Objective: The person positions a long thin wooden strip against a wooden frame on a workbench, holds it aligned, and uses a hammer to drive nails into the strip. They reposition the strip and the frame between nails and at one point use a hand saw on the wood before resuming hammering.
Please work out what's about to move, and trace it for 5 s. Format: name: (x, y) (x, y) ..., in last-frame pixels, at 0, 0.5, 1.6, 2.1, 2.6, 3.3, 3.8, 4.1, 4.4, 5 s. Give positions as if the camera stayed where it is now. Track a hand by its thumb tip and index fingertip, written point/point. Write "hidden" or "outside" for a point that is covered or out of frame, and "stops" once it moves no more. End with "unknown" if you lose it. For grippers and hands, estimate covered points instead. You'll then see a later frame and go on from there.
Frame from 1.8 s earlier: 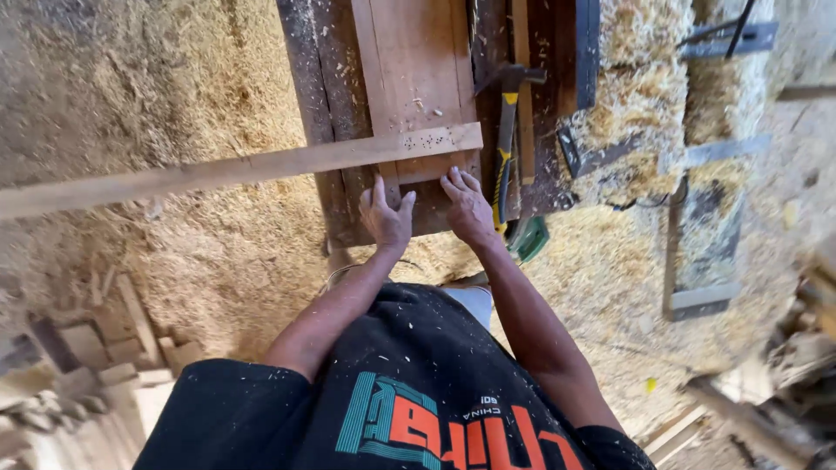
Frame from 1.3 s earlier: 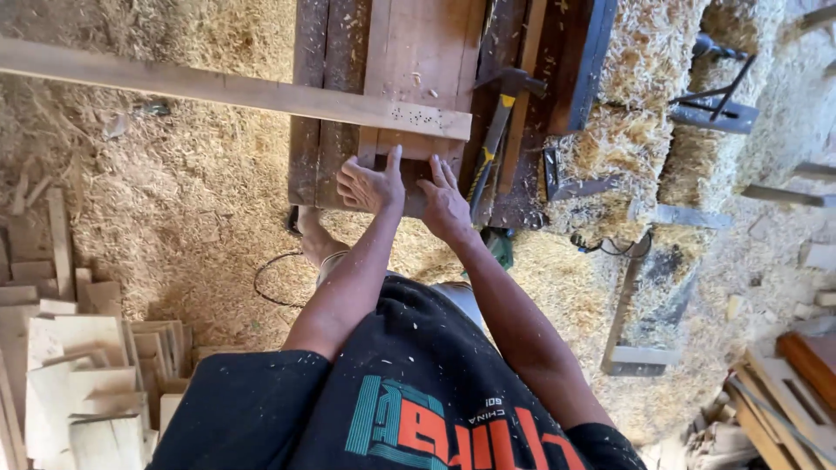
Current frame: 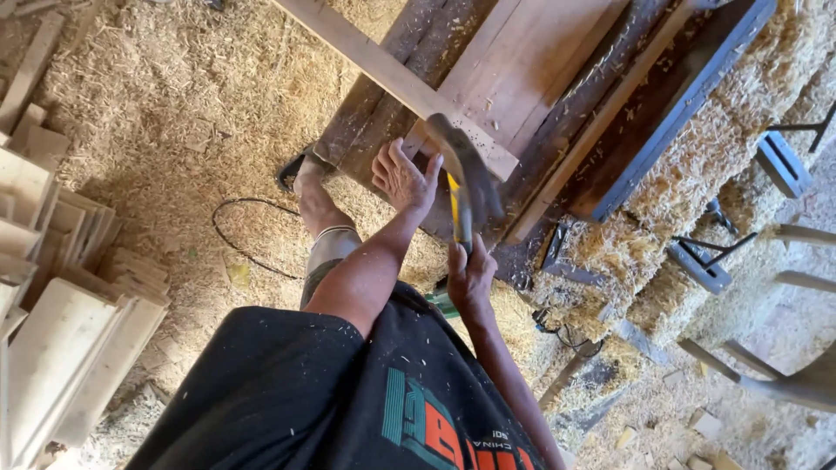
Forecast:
claw hammer with yellow and black handle: (458, 202) (447, 213) (595, 275) (619, 269) (637, 266) stops
long thin wooden strip: (601, 117) (601, 117) (601, 117) (601, 117) (601, 117) (601, 117) (780, 173) (729, 161) (755, 154) (457, 63)
left hand: (440, 160)/(397, 139) (433, 163)/(400, 143) (443, 170)/(413, 141) (420, 144)/(410, 116) (361, 127)/(343, 102) (328, 122)/(312, 97) (305, 120)/(285, 91) (329, 130)/(315, 106) (375, 146)/(366, 123) (421, 74)/(430, 94)
right hand: (455, 238)/(455, 244) (448, 237)/(456, 230) (561, 292)/(543, 292) (596, 268)/(605, 276) (528, 132)/(572, 121) (516, 117)/(553, 105) (603, 235)/(621, 237) (584, 238)/(585, 241) (559, 271)/(553, 285) (486, 275)/(496, 272)

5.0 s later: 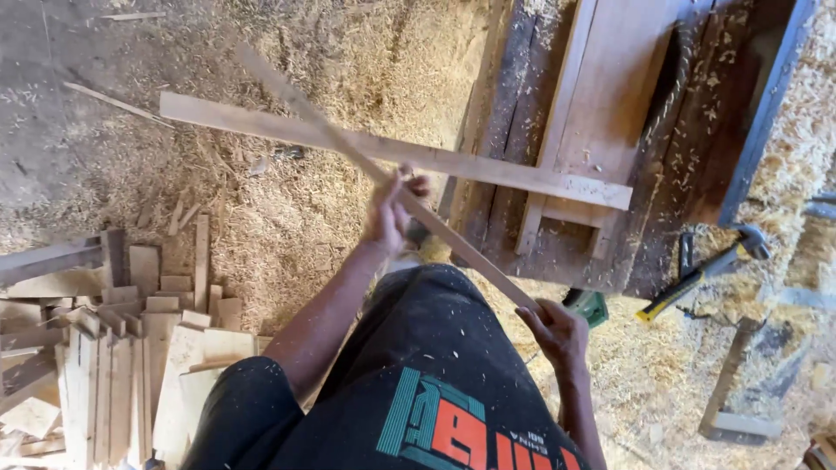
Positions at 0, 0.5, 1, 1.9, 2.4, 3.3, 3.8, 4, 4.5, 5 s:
long thin wooden strip: (385, 180) (330, 188) (385, 232) (493, 105) (489, 85) (507, 73) (503, 91) (495, 101) (485, 115) (479, 102)
long flat pale wooden plank: (396, 150) (396, 150) (396, 150) (423, 151) (426, 145) (424, 149) (421, 157) (420, 160) (434, 143) (434, 143)
left hand: (401, 172)/(418, 180) (286, 163)/(292, 165) (335, 205)/(333, 210) (342, 159)/(351, 127) (341, 151)/(349, 124) (345, 153)/(346, 130) (346, 156)/(348, 128) (369, 138)/(344, 124) (475, 87)/(497, 102) (472, 110)/(475, 111)
right hand: (526, 308)/(537, 302) (491, 272)/(502, 262) (477, 308)/(490, 303) (467, 223)/(481, 227) (463, 199)/(474, 205) (469, 196)/(481, 200) (464, 198)/(476, 201) (456, 199)/(472, 201) (448, 215)/(475, 211) (448, 215)/(465, 216)

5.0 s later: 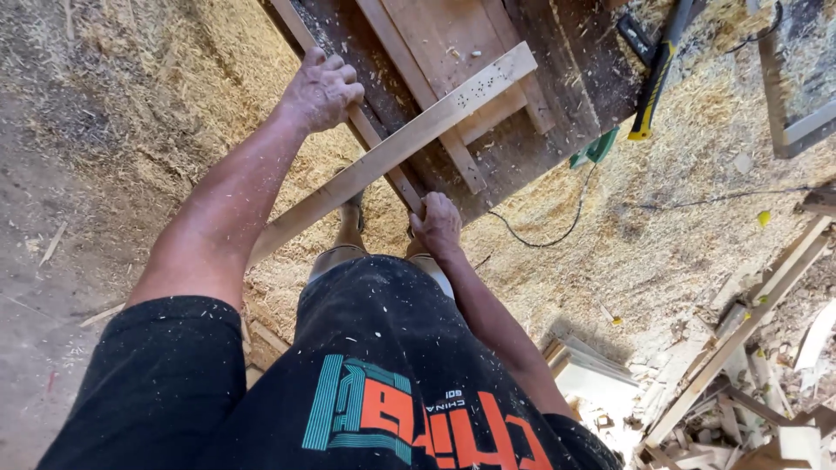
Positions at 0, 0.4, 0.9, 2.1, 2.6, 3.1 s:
claw hammer with yellow and black handle: (662, 59) (662, 59) (662, 59) (593, 134) (451, 234) (417, 210)
long thin wooden strip: (342, 98) (341, 94) (336, 80) (344, 96) (351, 85) (344, 74)
left hand: (346, 106)/(349, 104) (346, 110)/(348, 107) (352, 105)/(352, 104) (344, 80)/(293, 59) (347, 71)/(284, 39) (344, 68)/(283, 35)
right hand: (411, 213)/(424, 202) (412, 214)/(425, 204) (416, 217)/(429, 203) (541, 177)/(542, 182) (455, 237)/(446, 245) (439, 218)/(438, 237)

